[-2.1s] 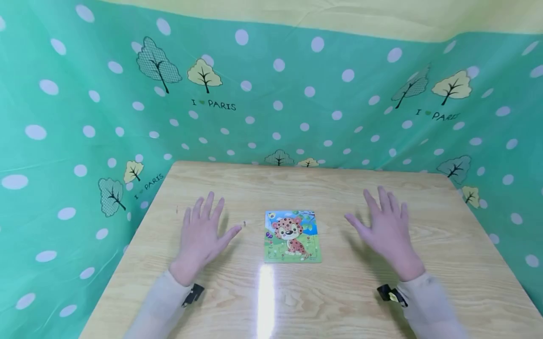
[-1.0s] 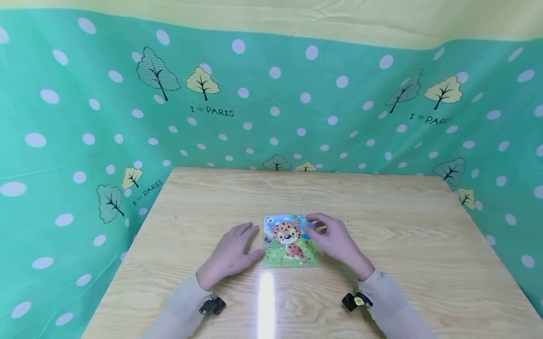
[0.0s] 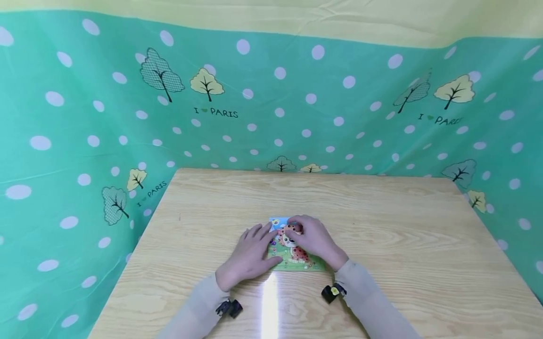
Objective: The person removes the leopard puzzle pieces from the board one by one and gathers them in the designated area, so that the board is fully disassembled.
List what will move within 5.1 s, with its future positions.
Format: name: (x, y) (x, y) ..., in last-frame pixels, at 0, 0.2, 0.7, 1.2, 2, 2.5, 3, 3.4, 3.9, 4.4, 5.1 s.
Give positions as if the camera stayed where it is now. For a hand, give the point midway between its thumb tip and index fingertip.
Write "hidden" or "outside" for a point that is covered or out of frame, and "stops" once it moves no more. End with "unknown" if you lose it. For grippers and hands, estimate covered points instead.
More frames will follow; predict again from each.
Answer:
puzzle piece with sun and leopard ear: (279, 226) (279, 226) (280, 228) (280, 227) (280, 228) (279, 225) (281, 224) (276, 225) (277, 224) (278, 224) (294, 222)
right hand: (283, 229) (280, 228) (274, 235) (275, 235) (274, 237) (270, 230) (272, 228) (277, 222) (278, 221) (280, 219) (295, 217)

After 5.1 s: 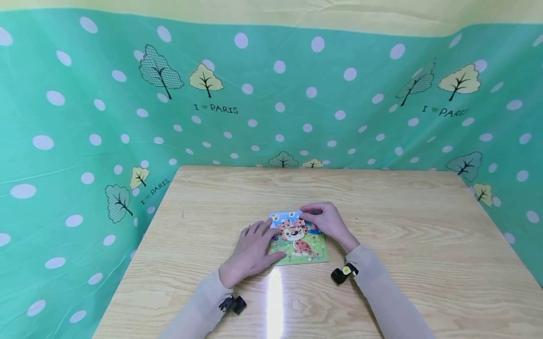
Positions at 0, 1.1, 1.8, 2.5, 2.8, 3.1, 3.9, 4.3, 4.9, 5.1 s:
puzzle piece with sun and leopard ear: (296, 218) (321, 216) (345, 213) (370, 212) stops
right hand: (297, 214) (325, 210) (350, 207) (375, 206) (377, 207) (376, 207) (378, 204) (360, 206) (316, 214) (301, 218)

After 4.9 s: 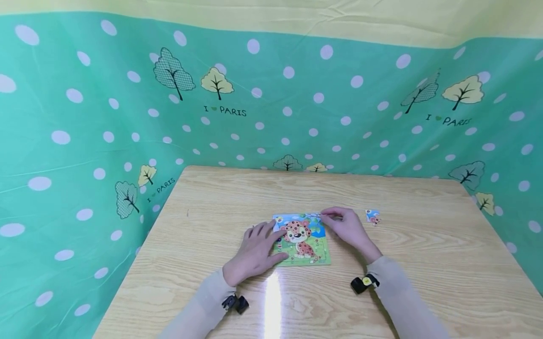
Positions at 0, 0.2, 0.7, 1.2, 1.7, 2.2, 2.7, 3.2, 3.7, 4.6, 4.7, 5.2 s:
puzzle piece with spotted leopard forehead: (297, 223) (297, 223) (297, 223) (297, 223) (297, 223) (296, 221) (294, 221) (298, 223) (301, 223) (306, 223) (308, 223) (314, 222)
right hand: (319, 217) (305, 220) (290, 228) (289, 229) (286, 231) (284, 229) (285, 223) (289, 226) (290, 226) (296, 225) (298, 224) (309, 225)

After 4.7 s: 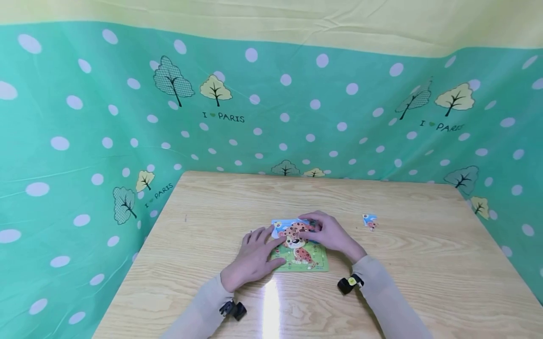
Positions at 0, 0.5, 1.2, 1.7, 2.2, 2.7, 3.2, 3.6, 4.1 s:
puzzle piece with spotted leopard forehead: (305, 227) (312, 226) (325, 222) (336, 220) (351, 219) (367, 216) (380, 215) (390, 217) (389, 222)
right hand: (296, 229) (307, 229) (323, 225) (335, 223) (352, 220) (369, 216) (382, 216) (392, 218) (391, 223)

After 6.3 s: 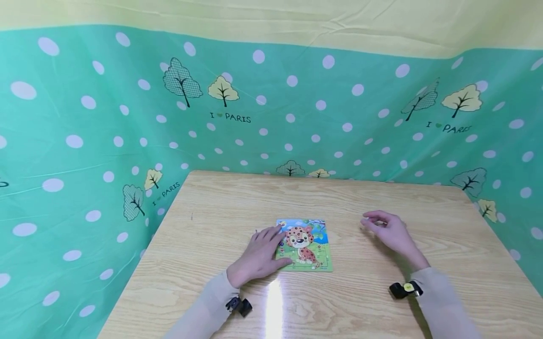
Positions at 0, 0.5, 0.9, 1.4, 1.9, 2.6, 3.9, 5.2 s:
puzzle piece with blue sky and leaves: (317, 229) (317, 229) (317, 229) (317, 229) (317, 229) (316, 224) (319, 226) (336, 218)
right hand: (362, 219) (349, 222) (334, 223) (315, 227) (308, 226) (305, 223) (310, 230) (330, 221)

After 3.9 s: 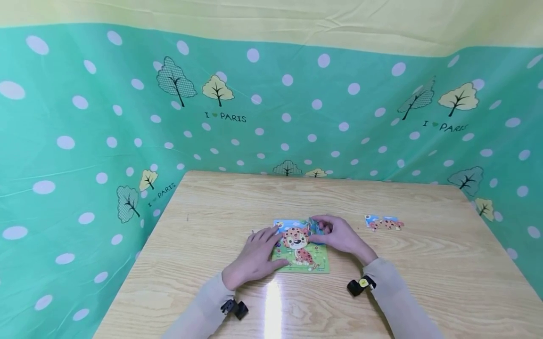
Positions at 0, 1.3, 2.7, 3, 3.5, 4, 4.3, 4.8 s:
puzzle piece with blue sky and leaves: (316, 226) (333, 218) (383, 216) (396, 218) (407, 221) stops
right hand: (307, 230) (327, 221) (380, 217) (393, 219) (407, 223) stops

